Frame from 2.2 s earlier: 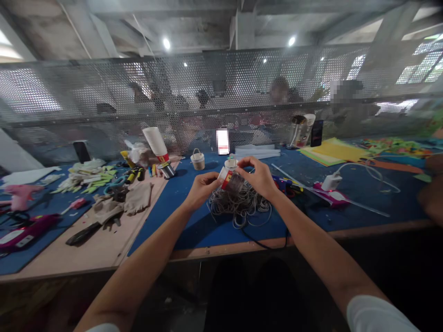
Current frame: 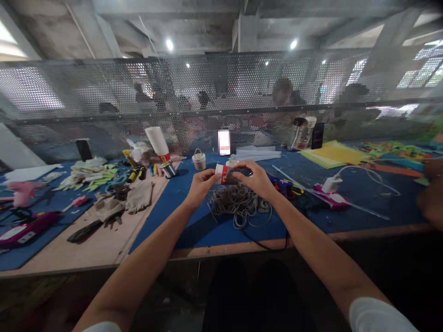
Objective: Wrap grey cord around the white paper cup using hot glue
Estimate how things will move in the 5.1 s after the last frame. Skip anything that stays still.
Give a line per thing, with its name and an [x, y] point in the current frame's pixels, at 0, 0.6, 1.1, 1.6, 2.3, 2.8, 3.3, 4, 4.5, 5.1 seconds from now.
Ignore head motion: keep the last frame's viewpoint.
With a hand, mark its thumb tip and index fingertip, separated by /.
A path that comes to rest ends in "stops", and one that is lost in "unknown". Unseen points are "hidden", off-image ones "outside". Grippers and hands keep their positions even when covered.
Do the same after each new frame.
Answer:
white paper cup with red band and cord wrapping: [226, 174] [230, 179] [231, 181] [232, 182] [229, 179] [225, 174] [225, 173] [225, 175] stops
blue hot glue gun: [282, 186] [282, 186] [282, 186] [282, 186] [282, 186] [282, 186] [282, 186] [281, 187] [289, 175] [297, 171]
left hand: [222, 175]/[223, 176] [226, 178]/[226, 182] [227, 180]/[228, 183] [227, 182]/[229, 184] [225, 178]/[226, 181] [221, 174]/[222, 177] [220, 174]/[222, 174] [220, 176]/[223, 177] stops
right hand: [235, 174]/[234, 169] [238, 169]/[239, 171] [238, 169]/[238, 171] [237, 173]/[238, 174] [238, 170]/[238, 170] [236, 173]/[236, 176] [284, 169]/[283, 171] [275, 186]/[286, 196] [284, 178]/[283, 183] [287, 175]/[286, 177]

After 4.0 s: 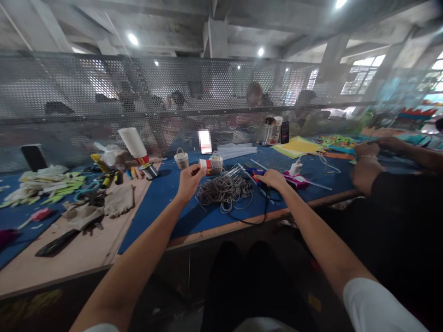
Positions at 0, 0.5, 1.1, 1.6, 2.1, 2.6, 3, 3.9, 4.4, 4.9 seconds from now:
blue hot glue gun: [258, 174] [263, 163] [266, 156] [235, 148] [229, 160] [227, 164] stops
right hand: [254, 175]/[263, 182] [260, 167]/[260, 171] [261, 162]/[261, 164] [232, 157]/[231, 160] [224, 167]/[227, 172] [223, 172]/[227, 177] [223, 172]/[228, 177] [223, 173]/[227, 177] [223, 174]/[226, 177] [224, 172]/[226, 173]

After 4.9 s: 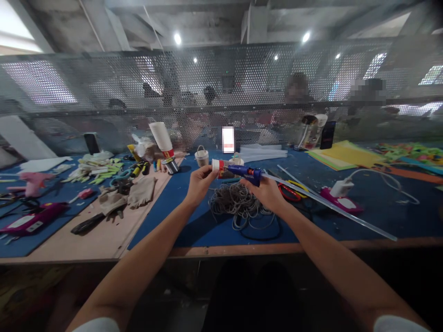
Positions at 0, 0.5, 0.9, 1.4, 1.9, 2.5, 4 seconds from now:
blue hot glue gun: [247, 173] [248, 172] [250, 171] [251, 171] [249, 172] [246, 175] [261, 163]
right hand: [242, 181]/[246, 181] [243, 180]/[247, 181] [244, 178]/[248, 183] [245, 177]/[249, 185] [244, 179]/[248, 186] [242, 182]/[246, 185] [254, 167]/[255, 176]

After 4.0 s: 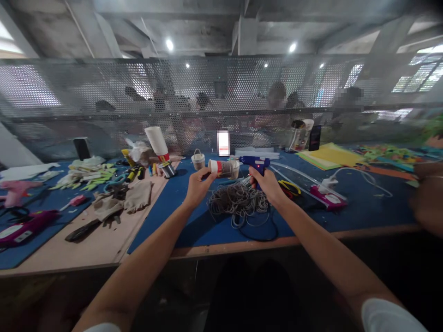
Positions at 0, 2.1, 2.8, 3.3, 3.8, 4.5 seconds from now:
white paper cup with red band and cord wrapping: [220, 169] [222, 172] [223, 173] [224, 172] [224, 172] [227, 177]
blue hot glue gun: [255, 164] [282, 177] [287, 183] [287, 189] [281, 185] [281, 185]
left hand: [216, 173]/[219, 174] [218, 176]/[220, 177] [220, 177]/[222, 176] [219, 176]/[222, 177] [219, 175]/[222, 175] [224, 178]/[225, 181]
right hand: [249, 168]/[251, 177] [273, 176]/[275, 180] [280, 184]/[287, 184] [278, 188]/[290, 190] [233, 181]/[233, 172] [238, 167]/[237, 166]

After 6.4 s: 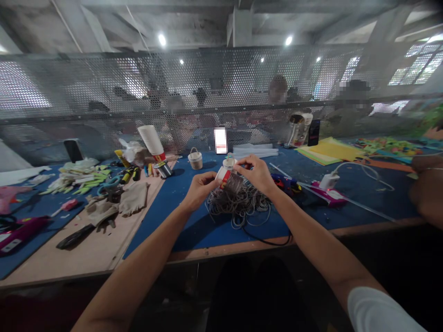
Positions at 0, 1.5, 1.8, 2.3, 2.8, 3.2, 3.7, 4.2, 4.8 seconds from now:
right hand: [236, 167]/[236, 167] [236, 172]/[237, 172] [236, 173]/[237, 174] [239, 170]/[239, 172] [237, 172]/[238, 173] [236, 176]/[236, 178] [241, 164]/[236, 166] [227, 178]/[232, 169] [231, 175]/[232, 169]

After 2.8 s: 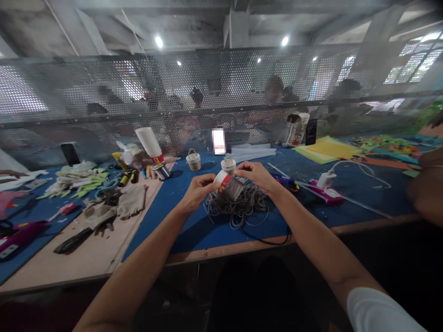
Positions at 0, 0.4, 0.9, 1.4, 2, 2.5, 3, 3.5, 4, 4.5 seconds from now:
white paper cup with red band and cord wrapping: [228, 184] [228, 185] [224, 177] [224, 173] [224, 173] [222, 173] [223, 171] [225, 169] [226, 171] [233, 168]
left hand: [221, 185]/[222, 185] [221, 184]/[222, 182] [217, 177]/[217, 178] [219, 178]/[221, 178] [219, 178]/[221, 178] [216, 175]/[217, 175] [213, 174]/[215, 173] [214, 175]/[217, 176] [212, 177]/[214, 173] [190, 213]/[192, 208]
right hand: [235, 172]/[235, 173] [233, 176]/[233, 178] [238, 164]/[234, 166] [224, 179]/[230, 170] [228, 176]/[230, 169] [231, 172]/[228, 168] [228, 179]/[229, 163] [230, 178]/[231, 163] [231, 180]/[234, 164] [236, 176]/[241, 163]

